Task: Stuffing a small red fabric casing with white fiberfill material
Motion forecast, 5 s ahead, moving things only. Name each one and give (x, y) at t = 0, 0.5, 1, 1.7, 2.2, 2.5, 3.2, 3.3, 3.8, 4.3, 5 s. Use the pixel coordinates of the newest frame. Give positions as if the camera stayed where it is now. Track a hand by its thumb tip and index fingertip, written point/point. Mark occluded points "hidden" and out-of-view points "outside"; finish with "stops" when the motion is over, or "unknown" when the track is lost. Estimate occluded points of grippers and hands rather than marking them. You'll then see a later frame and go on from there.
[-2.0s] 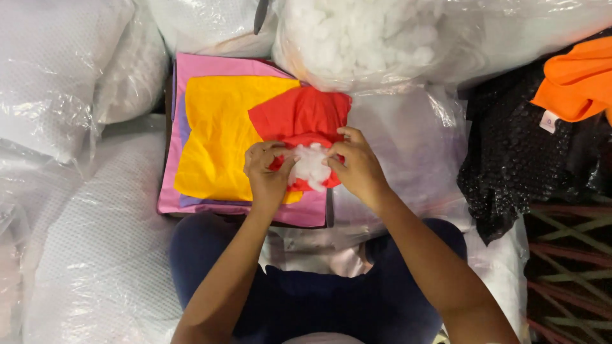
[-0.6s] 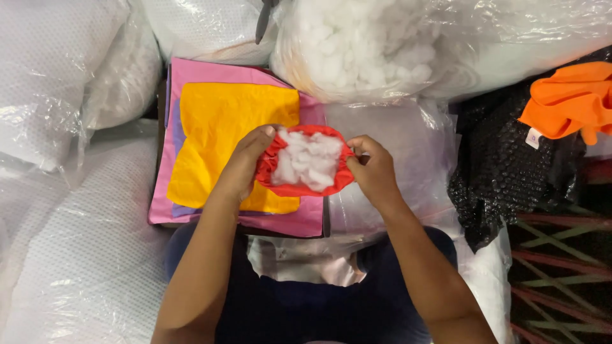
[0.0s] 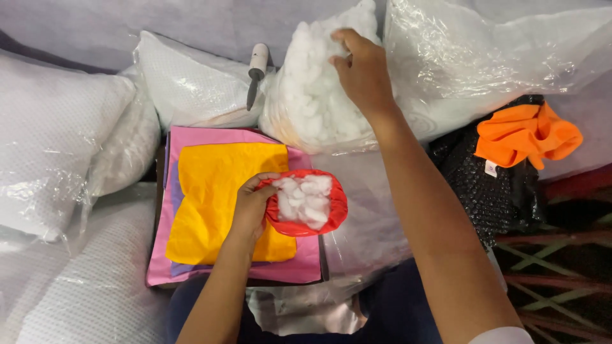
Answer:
small red fabric casing: (306, 203) (305, 195) (299, 192) (297, 189) (283, 193) (292, 198) (289, 193) (289, 195) (298, 191) stops
tuft of white fiberfill: hidden (327, 142) (327, 113) (310, 135) (299, 177) hidden hidden hidden hidden hidden hidden
left hand: (277, 190)/(278, 177) (270, 181)/(274, 171) (275, 175)/(269, 161) (263, 172)/(263, 158) (272, 187)/(261, 157) (282, 179)/(277, 170) (275, 186)/(276, 174) (274, 185)/(274, 175) (292, 188)/(285, 179) (302, 201)/(295, 174) (274, 178)/(266, 175)
right hand: (334, 58)/(332, 38) (335, 138)/(341, 128) (318, 118)/(321, 103) (320, 133)/(322, 127) (296, 195)/(288, 181) (303, 202)/(311, 182) (308, 201)/(308, 169) (302, 214)/(300, 186) (328, 182)/(319, 173) (309, 202)/(312, 179) (327, 194)/(322, 185)

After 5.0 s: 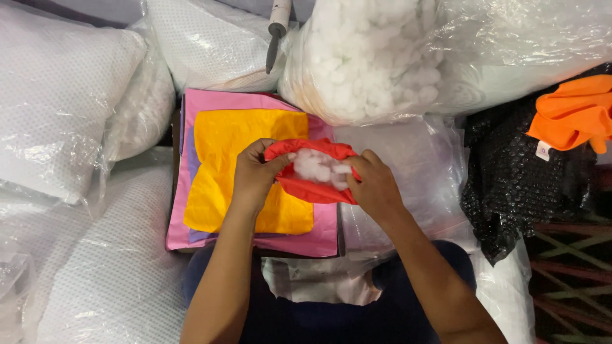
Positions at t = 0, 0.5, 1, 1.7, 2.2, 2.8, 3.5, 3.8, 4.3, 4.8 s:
small red fabric casing: (316, 171) (319, 166) (323, 168) (320, 162) (318, 163) (309, 157) (308, 162) (313, 161) (312, 158) (321, 158)
tuft of white fiberfill: hidden hidden hidden (393, 76) (291, 155) (291, 148) hidden hidden hidden hidden
left hand: (294, 153)/(286, 149) (302, 166)/(284, 152) (292, 152)/(282, 134) (280, 141)/(289, 137) (301, 154)/(299, 152) (298, 150)/(295, 141) (287, 152)/(297, 141) (296, 153)/(299, 146) (275, 149)/(289, 139) (284, 153)/(291, 140)
right hand: (350, 173)/(345, 163) (364, 177)/(346, 163) (363, 52)/(386, 3) (403, 85)/(409, 83) (313, 178)/(309, 171) (322, 157)/(323, 144) (330, 151)/(329, 153) (342, 146)/(332, 145) (351, 171)/(346, 136) (362, 165)/(361, 159)

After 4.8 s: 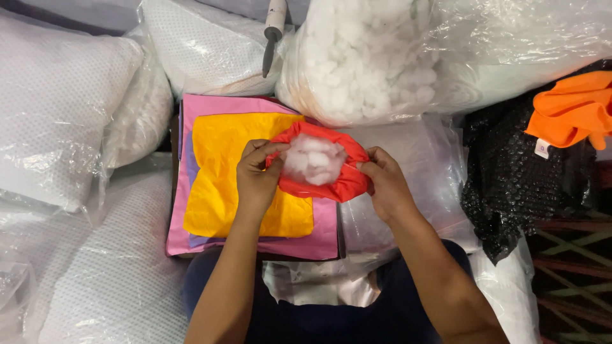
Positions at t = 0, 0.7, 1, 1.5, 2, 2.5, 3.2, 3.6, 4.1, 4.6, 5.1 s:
small red fabric casing: (318, 161) (321, 172) (316, 170) (319, 172) (314, 178) (308, 179) (310, 180) (314, 179) (314, 179) (303, 182) (309, 185)
clear plastic bag of white fiberfill: (360, 57) (360, 57) (360, 57) (360, 57) (360, 57) (360, 57) (352, 49) (348, 52) (358, 59) stops
tuft of white fiberfill: hidden hidden hidden hidden hidden hidden hidden outside outside (307, 161) hidden
left hand: (281, 157)/(288, 144) (293, 165)/(297, 153) (288, 160)/(291, 145) (285, 159)/(286, 139) (292, 164)/(287, 137) (291, 162)/(285, 136) (293, 159)/(291, 140) (294, 160)/(291, 139) (292, 159)/(289, 139) (292, 168)/(284, 142) (312, 179)/(288, 152)
right hand: (360, 167)/(359, 160) (357, 166)/(359, 161) (322, 192)/(323, 162) (329, 185)/(329, 171) (348, 68)/(350, 55) (363, 63)/(368, 44) outside outside outside (317, 176)/(312, 166) (337, 183)/(351, 169)

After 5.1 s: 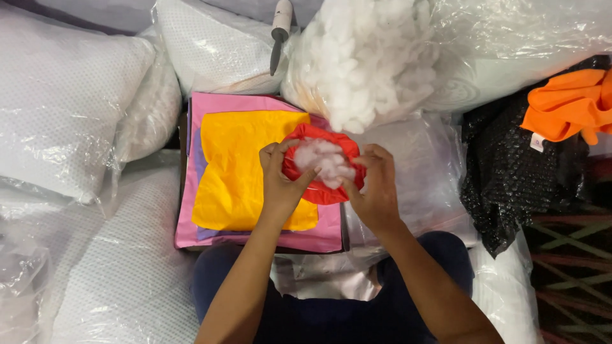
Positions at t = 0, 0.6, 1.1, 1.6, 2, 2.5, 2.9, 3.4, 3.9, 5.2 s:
small red fabric casing: (322, 164) (327, 156) (345, 157) (346, 164) (340, 164) (333, 202) (333, 202) (332, 202) (339, 156) (337, 162)
clear plastic bag of white fiberfill: (361, 59) (361, 59) (361, 59) (361, 59) (364, 45) (367, 44) (365, 58) stops
left hand: (319, 169)/(297, 142) (348, 193)/(348, 165) (350, 183)/(348, 178) (313, 163)/(301, 144) (307, 161)/(290, 136) (309, 77)/(290, 60) (309, 81)/(314, 70) (325, 234)/(293, 206) (322, 168)/(301, 144) (313, 197)/(292, 145)
right hand: (343, 172)/(356, 159) (360, 170)/(365, 165) (371, 170)/(376, 157) (370, 155)/(371, 141) (346, 86)/(352, 69) (333, 88)/(304, 40) (332, 103)/(321, 74) (330, 96)/(321, 68) (369, 47)/(370, 15) (426, 33)/(410, 16)

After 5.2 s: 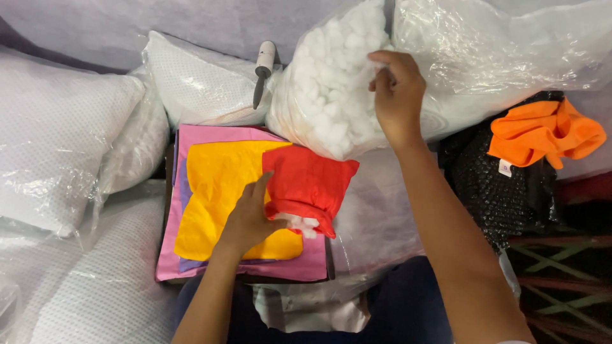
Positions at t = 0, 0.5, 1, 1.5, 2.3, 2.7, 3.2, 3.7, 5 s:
small red fabric casing: (306, 189) (310, 189) (293, 187) (289, 185) (290, 187) (303, 189) (307, 199) (305, 192) (310, 195)
tuft of white fiberfill: hidden (393, 72) (323, 168) hidden hidden hidden hidden hidden hidden
left hand: (291, 223)/(271, 173) (286, 195)/(289, 190) (276, 191)/(274, 187) (289, 194)/(267, 172) (289, 189)/(263, 169) (286, 193)/(262, 172) (270, 195)/(269, 179) (273, 186)/(262, 175) (288, 166)/(288, 168)
right hand: (385, 72)/(369, 58) (381, 66)/(378, 60) (329, 168)/(325, 159) (326, 187)/(319, 179) (324, 205)/(312, 197) (344, 193)/(345, 191) (353, 193)/(353, 186) (338, 189)/(342, 177) (353, 168)/(353, 169)

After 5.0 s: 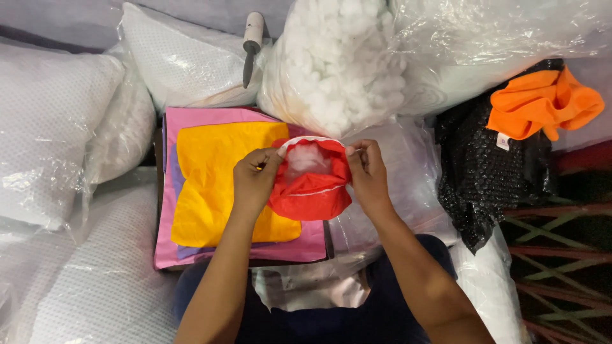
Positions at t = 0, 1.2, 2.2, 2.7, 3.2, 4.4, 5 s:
small red fabric casing: (310, 179) (307, 167) (322, 174) stops
clear plastic bag of white fiberfill: (333, 65) (333, 65) (342, 53) (344, 63) stops
tuft of white fiberfill: hidden hidden (359, 98) (303, 132) hidden hidden hidden
tuft of white fiberfill: hidden hidden hidden hidden hidden (441, 63) (427, 75)
left hand: (284, 149)/(284, 151) (283, 174)/(286, 151) (351, 123)/(359, 76) (290, 137)/(281, 129) (292, 140)/(295, 126) (328, 66)/(333, 68) (343, 137)/(351, 123)
right hand: (351, 149)/(351, 149) (349, 167)/(337, 162) (365, 104)/(366, 93) (351, 135)/(347, 140) (322, 110)/(326, 74) (440, 76)/(456, 86) (438, 90)/(449, 79)

